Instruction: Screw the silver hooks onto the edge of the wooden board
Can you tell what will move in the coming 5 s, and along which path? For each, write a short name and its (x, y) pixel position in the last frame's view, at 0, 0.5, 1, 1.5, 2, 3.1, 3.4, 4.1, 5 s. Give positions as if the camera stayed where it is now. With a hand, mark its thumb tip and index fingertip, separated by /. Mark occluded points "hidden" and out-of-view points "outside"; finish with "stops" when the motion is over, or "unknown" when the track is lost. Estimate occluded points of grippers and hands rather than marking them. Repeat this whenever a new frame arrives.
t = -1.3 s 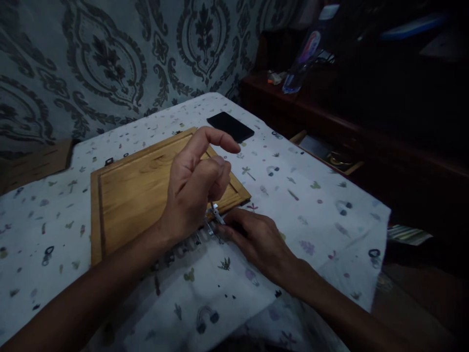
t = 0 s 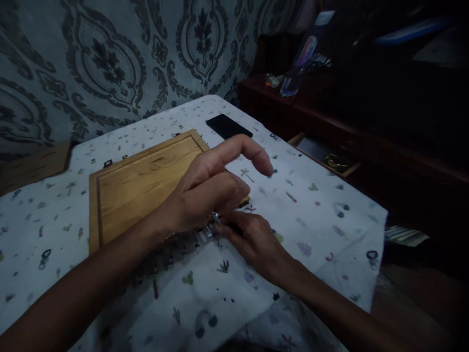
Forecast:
small yellow-handled screwdriver: hidden hidden (209, 190) (214, 203) hidden hidden hidden hidden (217, 210)
left hand: (243, 187)/(263, 175) (216, 168)/(228, 164) (213, 156)/(219, 149) (229, 162)/(239, 153) (233, 166)/(245, 164) (215, 160)/(225, 164) (201, 155)/(208, 158) (234, 175)/(255, 171) (233, 162)/(243, 155)

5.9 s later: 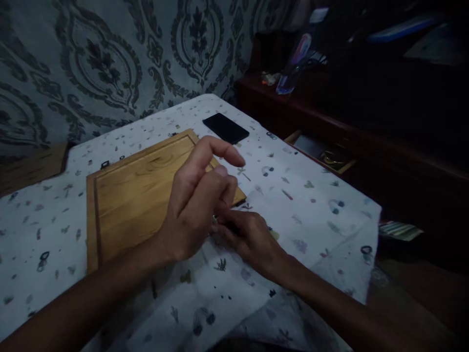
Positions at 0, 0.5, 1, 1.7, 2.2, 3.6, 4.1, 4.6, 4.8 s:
left hand: (226, 165)/(240, 166) (214, 144)/(224, 156) (212, 137)/(219, 149) (210, 142)/(216, 149) (260, 179)/(273, 189) (221, 141)/(227, 149) (221, 136)/(225, 151) (194, 134)/(212, 147) (197, 137)/(216, 150)

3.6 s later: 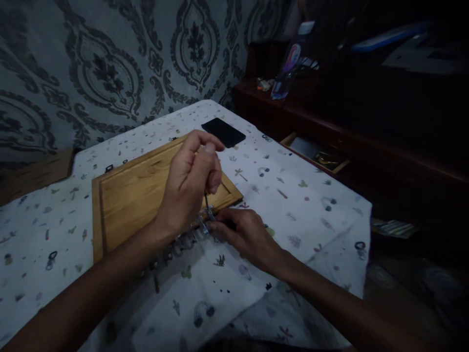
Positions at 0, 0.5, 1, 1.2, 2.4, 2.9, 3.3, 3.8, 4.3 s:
left hand: (216, 144)/(220, 151) (215, 140)/(219, 152) (192, 139)/(207, 149) (194, 141)/(210, 152) (229, 163)/(239, 152) (228, 143)/(230, 155) (226, 149)/(235, 165) (196, 144)/(201, 153) (193, 150)/(196, 154)

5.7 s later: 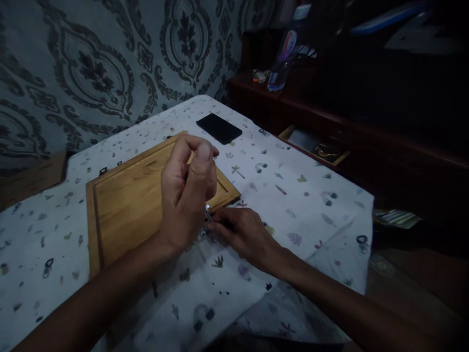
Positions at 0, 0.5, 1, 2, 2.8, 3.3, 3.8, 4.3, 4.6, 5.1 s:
left hand: (206, 139)/(210, 157) (200, 135)/(205, 156) (200, 145)/(203, 162) (187, 157)/(198, 172) (205, 146)/(207, 156) (223, 153)/(224, 160) (237, 168)/(241, 187) (190, 148)/(194, 161) (192, 147)/(195, 162) (181, 148)/(191, 166)

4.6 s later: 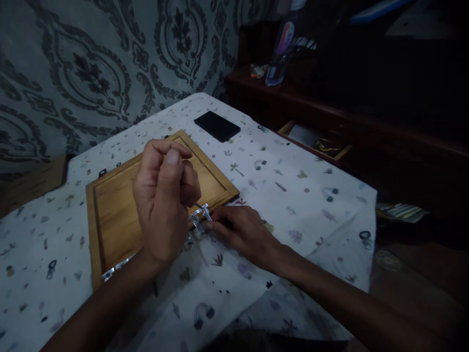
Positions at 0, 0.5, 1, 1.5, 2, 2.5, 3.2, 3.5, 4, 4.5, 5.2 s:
small yellow-handled screwdriver: (197, 204) (196, 204) (198, 203) (199, 202) (200, 201) (201, 200) (200, 202) (199, 203) (201, 199) (204, 201) (207, 203)
left hand: (184, 147)/(186, 161) (173, 148)/(184, 165) (172, 147)/(185, 166) (199, 156)/(209, 171) (216, 170)/(222, 167) (201, 151)/(205, 160) (211, 162)/(215, 167) (190, 163)/(193, 167) (187, 138)/(198, 150) (183, 152)/(197, 167) (181, 151)/(197, 171)

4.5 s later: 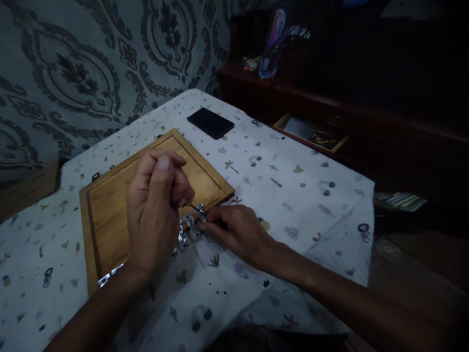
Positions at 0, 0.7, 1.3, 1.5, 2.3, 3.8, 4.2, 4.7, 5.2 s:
left hand: (167, 154)/(181, 169) (163, 153)/(181, 173) (183, 178)/(197, 193) (187, 179)/(195, 184) (175, 166)/(179, 163) (194, 170)/(199, 175) (195, 181)/(200, 183) (195, 186)/(200, 186) (199, 198)/(208, 203)

